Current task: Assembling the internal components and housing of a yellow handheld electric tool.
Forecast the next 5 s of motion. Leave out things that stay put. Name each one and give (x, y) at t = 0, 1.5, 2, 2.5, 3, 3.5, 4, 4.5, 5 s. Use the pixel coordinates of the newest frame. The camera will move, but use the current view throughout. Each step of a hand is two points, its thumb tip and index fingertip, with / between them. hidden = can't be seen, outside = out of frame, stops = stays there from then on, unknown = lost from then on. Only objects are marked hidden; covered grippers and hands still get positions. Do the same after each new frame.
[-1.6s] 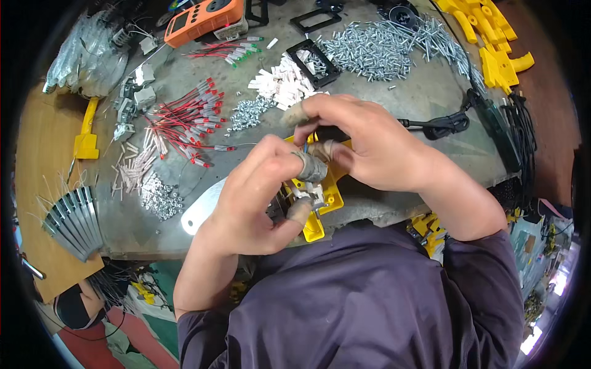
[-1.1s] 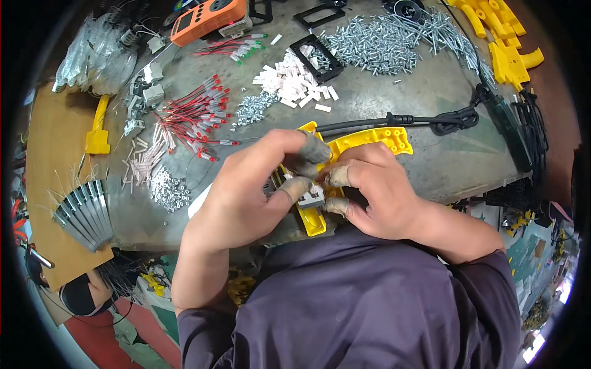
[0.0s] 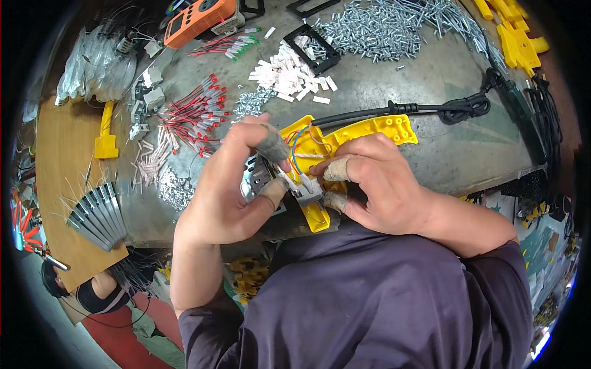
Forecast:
yellow tool housing with metal heating plate: (310, 166) (306, 167) (312, 161) (309, 161) (297, 166) (298, 156) (297, 146) (299, 141) (295, 165)
white thermostat block: (307, 189) (312, 183) (321, 186) (324, 171) (313, 170) (316, 165) (317, 152) (316, 145) (310, 174)
left hand: (274, 179)/(276, 140) (322, 234)/(327, 237) (326, 234)/(329, 235) (327, 233)/(328, 232) (299, 185)/(253, 135) (296, 176)/(270, 110) (296, 167)/(262, 111) (299, 159)/(264, 98) (290, 187)/(254, 111)
right hand: (337, 197)/(330, 175) (336, 190)/(307, 156) (358, 195)/(322, 188) (344, 191)/(322, 172) (344, 187)/(334, 178) (343, 181)/(340, 174) (344, 170)/(339, 164) (349, 161)/(341, 155) (353, 150)/(323, 119)

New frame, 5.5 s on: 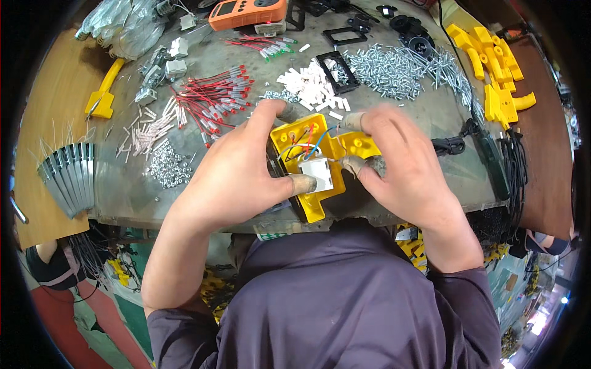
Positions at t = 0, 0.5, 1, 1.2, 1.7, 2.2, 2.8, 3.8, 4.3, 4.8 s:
yellow tool housing with metal heating plate: (309, 160) (313, 159) (310, 153) (306, 152) (306, 143) (310, 147) (312, 147) (306, 149) (311, 165) (292, 194)
white thermostat block: (316, 175) (322, 177) (318, 165) (320, 169) (317, 152) (313, 163) (313, 170) (307, 172) (296, 188) hidden
black power cord: (447, 146) (454, 139) (431, 147) (431, 147) (431, 147) (443, 139) (455, 145) (461, 145) (459, 158) (456, 161)
dark green electric screwdriver: (492, 164) (492, 164) (492, 164) (492, 164) (492, 164) (492, 164) (492, 164) (492, 164) (492, 164) (490, 151)
left hand: (297, 184)/(277, 111) (302, 183)/(283, 111) (296, 171)/(281, 109) (295, 174)/(281, 109) (301, 161)/(281, 103) (292, 171)/(267, 102) (301, 176)/(272, 102) (302, 194)/(303, 80) (300, 200)/(310, 116) (261, 205)/(269, 179)
right hand: (368, 164)/(358, 131) (353, 137)/(346, 117) (362, 161)/(353, 135) (342, 188)/(323, 164) (342, 167)/(332, 151) (328, 194)/(341, 146) (328, 181)/(334, 164) (326, 182)/(328, 162) (319, 195)/(319, 181) (496, 168)/(507, 151)

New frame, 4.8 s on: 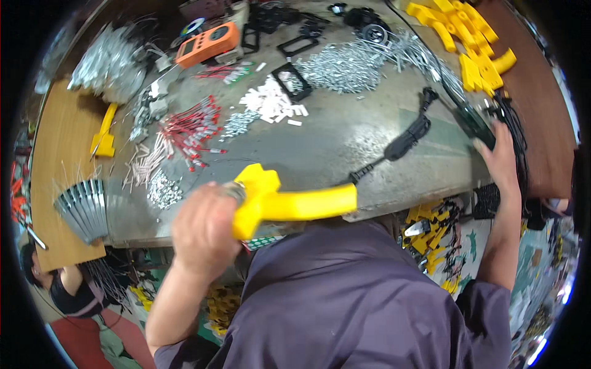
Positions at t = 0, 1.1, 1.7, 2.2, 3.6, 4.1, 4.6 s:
black power cord: (406, 138) (344, 157) stops
dark green electric screwdriver: (475, 123) (293, 34) (296, 89) (308, 109) (259, 106) (207, 112) (214, 101)
left hand: (237, 214)/(231, 190) (257, 228)/(256, 227) (255, 220)/(263, 208) (255, 218)/(263, 207) (262, 230)/(262, 234) (267, 230)/(265, 231) (266, 228)/(262, 224)
right hand: (485, 140)/(493, 118) (264, 50)/(256, 45) (317, 32)/(305, 13) (361, 85)/(348, 54) (256, 25)/(247, 54) (179, 63)/(176, 76) (195, 74)/(176, 73)

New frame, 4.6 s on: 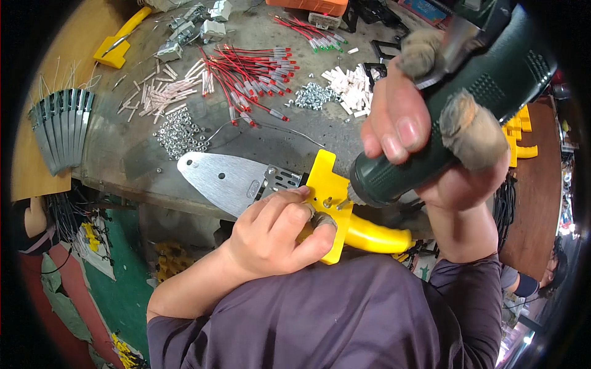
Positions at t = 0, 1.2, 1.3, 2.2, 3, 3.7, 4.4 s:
yellow tool housing with metal heating plate: (327, 208) (336, 203) (336, 203) (336, 203) (330, 195) (330, 193) (329, 164)
dark green electric screwdriver: (452, 111) (518, 177) (518, 177) (510, 179) (443, 212) (447, 265) (496, 183)
left hand: (312, 224)/(321, 223) (350, 87)/(359, 58) (351, 101)/(361, 72) (365, 160)/(352, 118) (278, 222)/(293, 169) (287, 217)/(299, 170) (270, 190)/(268, 175)
right hand: (511, 114)/(404, 24) (568, 185)/(553, 148) (570, 193)/(555, 172) unknown

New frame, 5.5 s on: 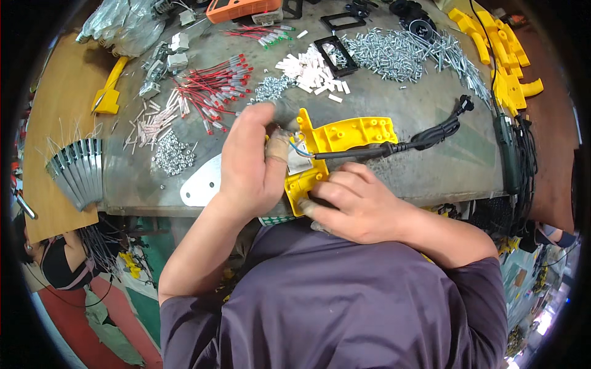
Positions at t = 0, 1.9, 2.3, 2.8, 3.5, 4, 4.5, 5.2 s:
yellow tool housing with metal heating plate: (309, 159) (313, 159) (298, 132) (294, 145) (290, 149) (289, 150) (293, 152) (298, 147)
black power cord: (432, 135) (443, 113) (444, 115) (447, 120) (448, 124) (451, 115) (460, 106) (387, 144)
left hand: (276, 141)/(276, 113) (296, 170)/(312, 140) (321, 177)/(337, 158) (328, 193)/(334, 186) (327, 196)/(346, 187) (327, 197)/(345, 184) (339, 195)/(349, 184) (340, 196)/(357, 180)
right hand: (326, 220)/(312, 207) (339, 156)/(334, 133) (344, 154)/(337, 135) (366, 151)/(365, 141) (413, 165)/(407, 152) (407, 151)/(409, 142) (397, 148)/(390, 139) (399, 144)/(394, 133)

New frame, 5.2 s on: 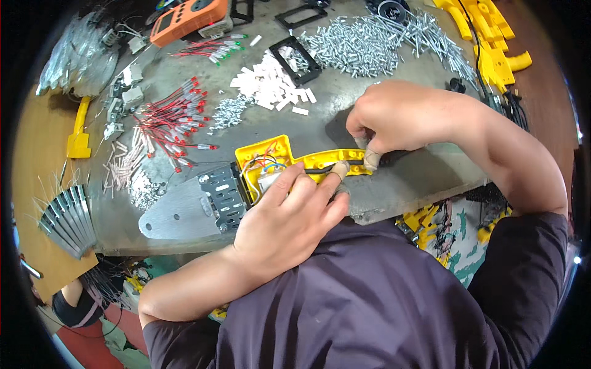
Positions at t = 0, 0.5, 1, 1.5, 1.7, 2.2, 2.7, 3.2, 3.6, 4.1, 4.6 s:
yellow tool housing with metal heating plate: (268, 169) (269, 172) (270, 173) (261, 182) (263, 179) (266, 176) (268, 176) (239, 172) (262, 169) stops
black power cord: (365, 148) (427, 126) (427, 126) (427, 126) (427, 126) (427, 126) (427, 126) (427, 126) (427, 126) (427, 126) hidden
yellow housing cover half: (501, 67) (501, 67) (501, 67) (501, 67) (501, 67) (501, 67) (501, 67) (501, 67) (501, 67) (452, 174) (471, 106)
left hand: (318, 216)/(335, 196) (315, 234)/(326, 206) (322, 224)/(332, 194) (316, 228)/(326, 204) (319, 227)/(327, 197) (326, 225)/(333, 193) (325, 223)/(342, 195) (305, 216)/(327, 193) (313, 217)/(326, 201) (318, 215)/(327, 197) (321, 216)/(331, 199)
right hand: (377, 150)/(371, 136) (306, 230)/(283, 170) (290, 219)/(262, 152) (283, 211)/(244, 163) (287, 211)/(251, 157) (295, 196)/(274, 153) (286, 199)/(256, 141) (289, 207)/(259, 172) (479, 68)/(481, 70) (535, 153)/(520, 123) (451, 128)/(410, 111)

